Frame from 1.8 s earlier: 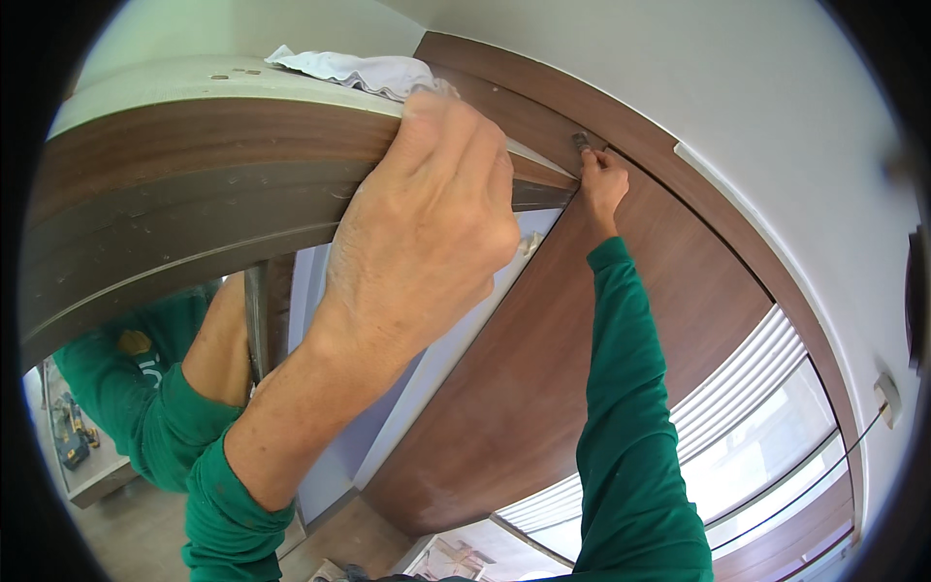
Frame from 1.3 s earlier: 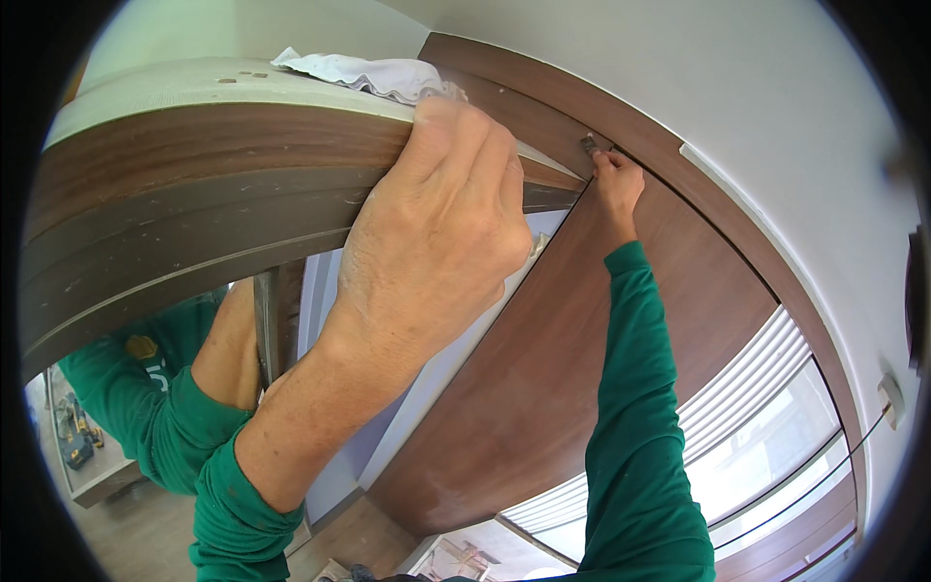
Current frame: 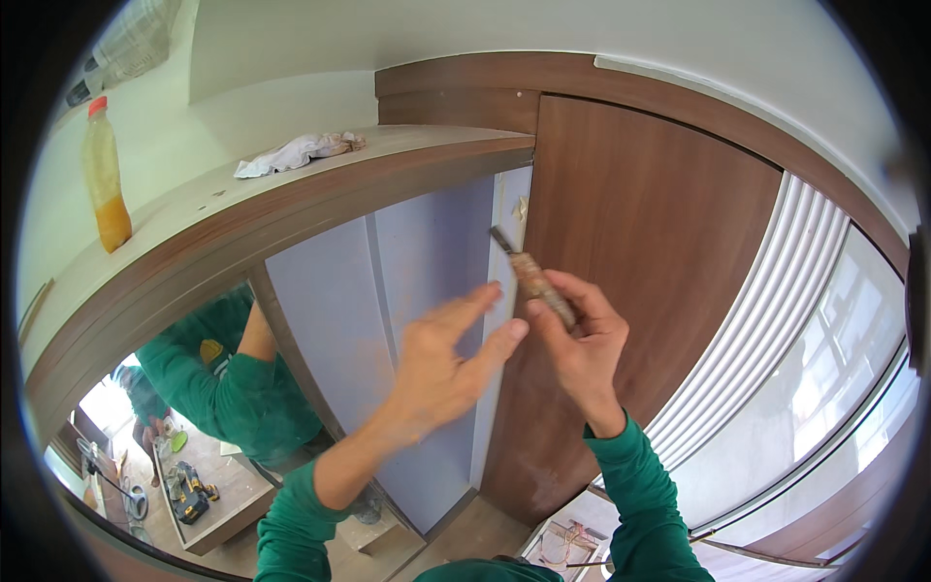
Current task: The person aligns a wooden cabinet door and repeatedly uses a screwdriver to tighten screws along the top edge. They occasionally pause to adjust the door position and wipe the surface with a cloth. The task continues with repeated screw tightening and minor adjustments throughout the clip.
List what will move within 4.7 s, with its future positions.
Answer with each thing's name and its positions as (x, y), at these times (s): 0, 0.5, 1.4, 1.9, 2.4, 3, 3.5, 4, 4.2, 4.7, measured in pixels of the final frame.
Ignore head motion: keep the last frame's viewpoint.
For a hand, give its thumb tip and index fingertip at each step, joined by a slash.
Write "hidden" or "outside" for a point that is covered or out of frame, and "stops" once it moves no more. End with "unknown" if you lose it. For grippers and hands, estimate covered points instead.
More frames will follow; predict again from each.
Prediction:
wooden-handled chisel: (532, 279) (429, 155) (437, 95) (441, 95) (476, 97) (483, 101) (486, 95) (488, 95) (492, 100) (494, 110)
left hand: (514, 329)/(498, 296) (438, 188)/(421, 164) (405, 121)/(409, 85) (420, 107)/(419, 93) (469, 104)/(464, 100) (473, 109)/(470, 103) (467, 100)/(468, 95) (476, 101)/(473, 97) (485, 112)/(477, 108) (499, 116)/(482, 119)
right hand: (531, 307)/(546, 272) (553, 185)/(544, 175) (528, 147)/(498, 134) (607, 105)/(596, 94) (676, 117)/(677, 95) stops

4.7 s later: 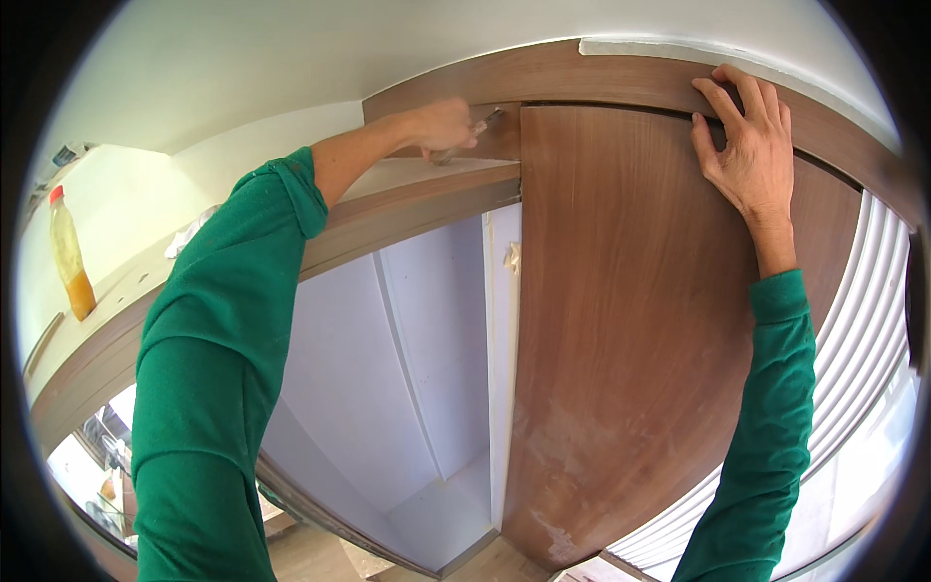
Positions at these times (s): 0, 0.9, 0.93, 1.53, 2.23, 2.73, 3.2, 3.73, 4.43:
wooden-handled chisel: (470, 134) (466, 118) (466, 117) (468, 118) (466, 137) (435, 150) (478, 180) (532, 124) (531, 116)
left hand: (476, 141)/(458, 147) (443, 129)/(449, 122) (443, 127)/(450, 120) (454, 131)/(450, 127) (485, 129)/(472, 141) (441, 149)/(444, 166) (388, 245)/(374, 200) (378, 254)/(348, 200) (363, 251)/(344, 212)
right hand: (708, 113)/(702, 84) (708, 117)/(701, 89) (709, 117)/(702, 88) (710, 111)/(706, 88) (706, 115)/(702, 89) (640, 133)/(644, 106) (483, 201)/(483, 159) (529, 133)/(533, 117) (524, 114)/(536, 116)

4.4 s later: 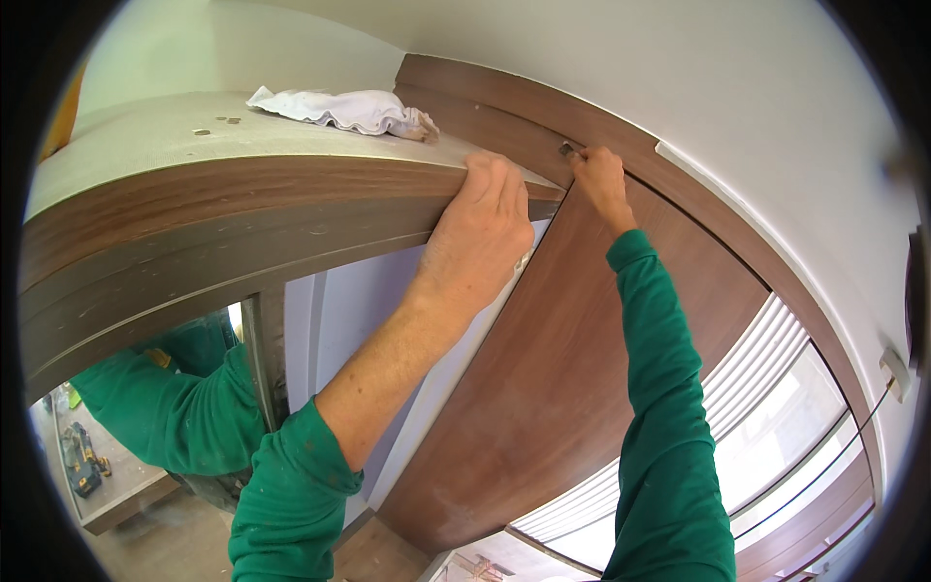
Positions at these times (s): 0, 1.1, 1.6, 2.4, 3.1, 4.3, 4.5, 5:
right hand: (575, 154)/(576, 157) (572, 157)/(575, 155) (572, 153)/(577, 156) (559, 164)/(567, 156) (568, 156)/(573, 156) stops

